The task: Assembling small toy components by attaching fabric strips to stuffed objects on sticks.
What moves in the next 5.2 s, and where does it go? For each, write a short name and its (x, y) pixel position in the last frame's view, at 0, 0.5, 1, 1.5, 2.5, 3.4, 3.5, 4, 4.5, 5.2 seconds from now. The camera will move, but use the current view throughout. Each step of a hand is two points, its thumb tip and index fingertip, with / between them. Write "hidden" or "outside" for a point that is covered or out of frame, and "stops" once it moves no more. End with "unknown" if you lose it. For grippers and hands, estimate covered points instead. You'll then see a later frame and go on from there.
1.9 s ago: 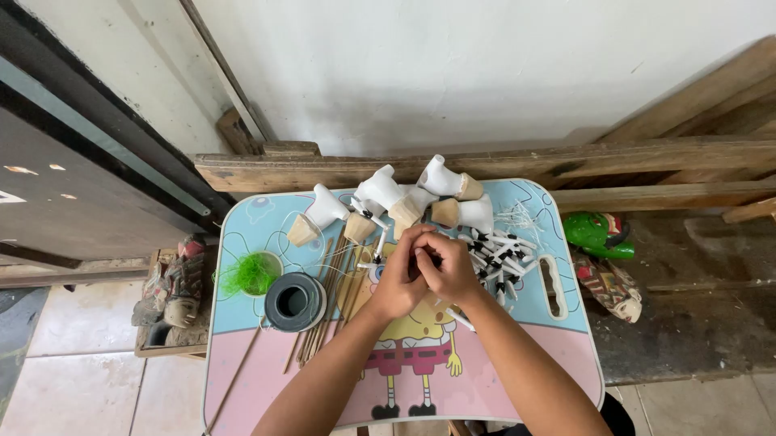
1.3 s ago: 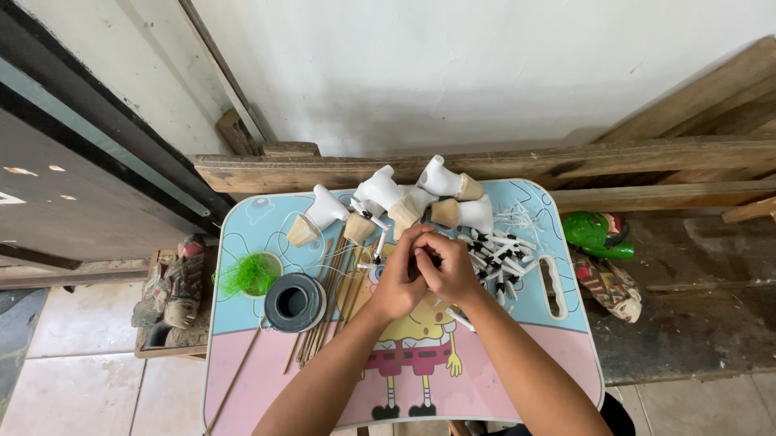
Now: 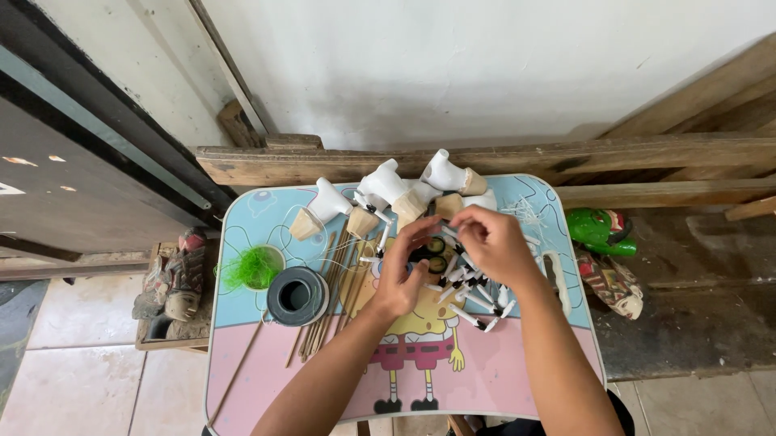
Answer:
white jointed puppet arm with black band: hidden (497, 234) (493, 230) (446, 245) stops
white jointed puppet arm with black band: hidden hidden hidden hidden hidden (470, 238) (469, 236) (472, 225) (478, 214) (487, 208)
left hand: (424, 262)/(434, 218) (425, 260)/(435, 223) (429, 264)/(438, 224) (450, 255)/(446, 233) (440, 247)/(441, 235) stops
right hand: (467, 230)/(449, 229) (495, 242)/(497, 228) (488, 232)/(489, 226) (458, 249)/(450, 241) (481, 231)/(472, 222) (468, 236)/(464, 232) (468, 235)/(466, 230) (473, 221)/(467, 207) (485, 207)/(486, 192) (498, 197)/(501, 179)

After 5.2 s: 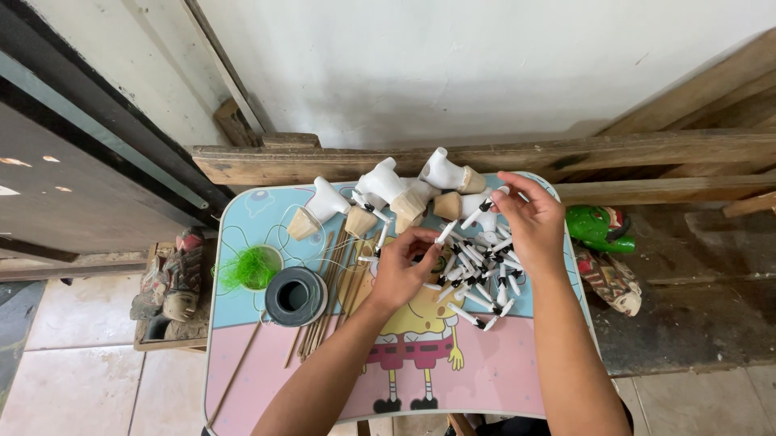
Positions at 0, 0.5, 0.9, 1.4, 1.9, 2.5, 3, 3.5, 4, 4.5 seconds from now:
white jointed puppet arm with black band: (485, 206) (482, 207) (483, 208) (481, 208) (484, 212) (477, 209) (474, 209) (471, 208) (465, 208) (461, 210)
left hand: (437, 247)/(440, 236) (439, 248)/(438, 235) (440, 248)/(439, 236) (440, 249)/(443, 233) (442, 249)/(447, 235) (440, 248)/(444, 236) (433, 245)/(442, 231) (439, 252)/(447, 231) (426, 245)/(442, 219) (425, 244)/(442, 221)
right hand: (496, 195)/(500, 177) (492, 196)/(495, 188) (490, 197)/(498, 187) (485, 199)/(496, 189) (487, 200)/(495, 188) (482, 202)/(475, 181) (470, 213)/(475, 174) (464, 218)/(497, 162) (457, 221)/(473, 181) (452, 222)/(468, 184)

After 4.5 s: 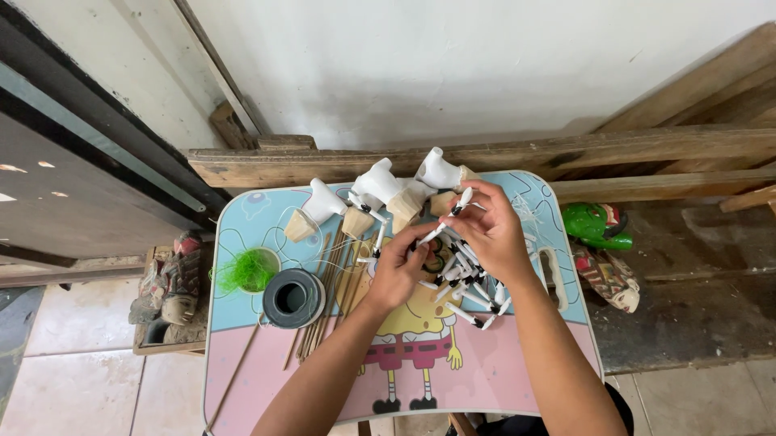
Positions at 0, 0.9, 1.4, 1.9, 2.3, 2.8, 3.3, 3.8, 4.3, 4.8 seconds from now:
white jointed puppet arm with black band: (429, 237) (423, 234) (439, 224) stops
white jointed puppet arm with black band: (457, 210) (451, 214) (451, 216) (450, 217) (450, 217) (448, 219) (449, 221) (446, 222) (443, 221) (440, 219)
left hand: (422, 243)/(438, 220) (430, 237)/(432, 224) (427, 234)/(431, 228) (429, 234)/(433, 229) (427, 232)/(431, 226) (432, 237)/(430, 228) (437, 238)/(433, 228) (436, 239)/(434, 230) (428, 236)/(427, 229) (427, 234)/(427, 229)
right hand: (448, 221)/(464, 184) (442, 226)/(460, 196) (441, 227)/(458, 200) (441, 230)/(451, 196) (440, 229)/(450, 198) (436, 233)/(445, 199) (439, 235)/(446, 200) (471, 216)/(460, 193) (466, 218)/(451, 206) (446, 230)/(443, 216)

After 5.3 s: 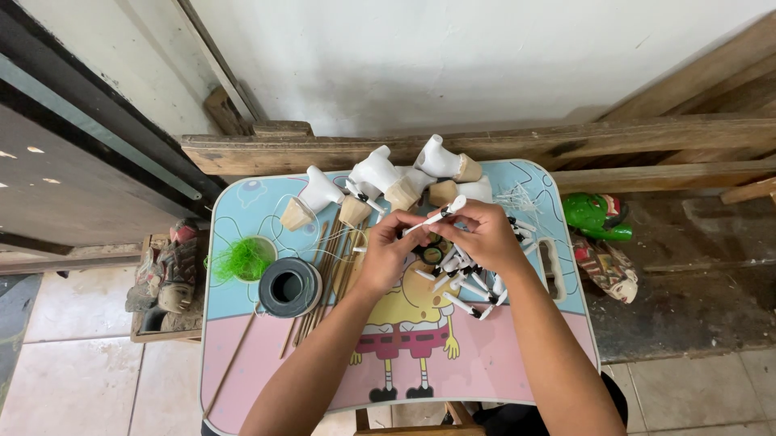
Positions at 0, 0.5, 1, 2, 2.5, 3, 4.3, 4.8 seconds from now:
white jointed puppet arm with black band: (439, 216) (443, 215) (431, 268) (392, 330) stops
white jointed puppet arm with black band: (445, 212) (450, 210) (438, 323) (446, 348) stops
thin white thread: (276, 230) (276, 230) (276, 230) (276, 230) (277, 236) (277, 243) (298, 250) (302, 241)
left hand: (428, 229)/(427, 220) (421, 229)/(424, 219) (406, 226)/(426, 216) (419, 238)/(430, 224) (344, 240)/(361, 235) (296, 274)/(291, 271) (325, 262)/(327, 253) (414, 245)/(412, 243)
right hand: (433, 229)/(432, 218) (432, 229)/(430, 222) (438, 299)/(438, 294) (444, 257)/(449, 261) (462, 219)/(466, 226) (467, 217)/(468, 222) (452, 223)/(451, 230) (447, 236)/(434, 233)

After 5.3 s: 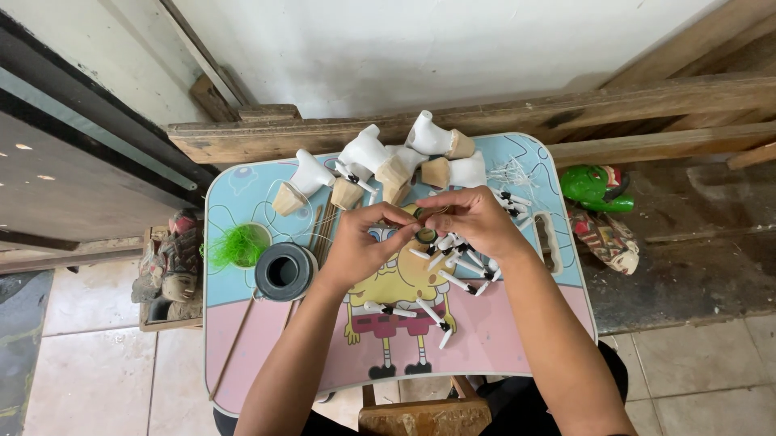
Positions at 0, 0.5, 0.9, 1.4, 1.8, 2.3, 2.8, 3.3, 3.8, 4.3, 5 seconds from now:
left hand: (416, 229)/(413, 225) (424, 232)/(422, 226) (423, 231)/(423, 222) (425, 233)/(420, 212) (416, 218)/(417, 207) (420, 219)/(419, 206) (416, 220)/(415, 210) (414, 217)/(413, 207) (416, 216)/(416, 205) (413, 211)/(413, 205) (414, 210)/(411, 204)
right hand: (428, 226)/(421, 206) (431, 220)/(430, 206) (430, 210)/(429, 189) (428, 206)/(430, 187) (419, 219)/(426, 208) (416, 226)/(420, 215) (413, 223)/(415, 215) (414, 215)/(414, 207) stops

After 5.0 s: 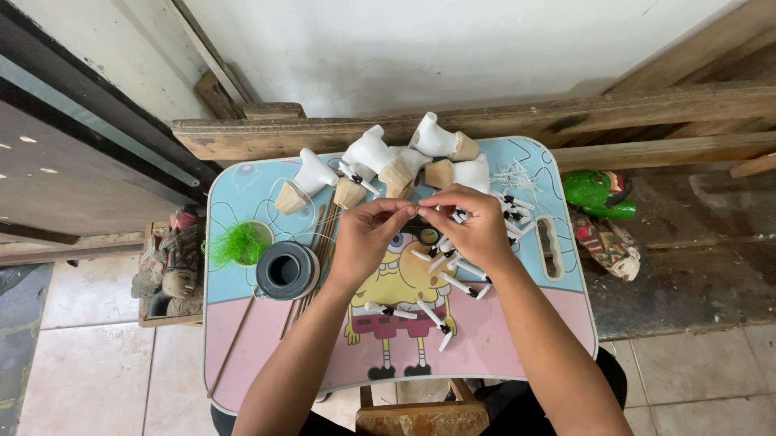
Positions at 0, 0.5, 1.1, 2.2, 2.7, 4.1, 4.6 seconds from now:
white jointed puppet arm with black band: (444, 328) (444, 328) (444, 328) (444, 336) (426, 251) (416, 240) (416, 240)
left hand: (417, 211)/(414, 205) (417, 211)/(414, 204) (418, 212)/(416, 201) (385, 207)/(404, 204) (405, 216)/(419, 205) (416, 220)/(417, 210) (414, 220)/(417, 210)
right hand: (419, 210)/(420, 204) (422, 210)/(420, 206) (426, 210)/(420, 208) (433, 320)/(432, 328) (429, 246)/(424, 240) (431, 216)/(429, 210) (431, 216)/(428, 211)

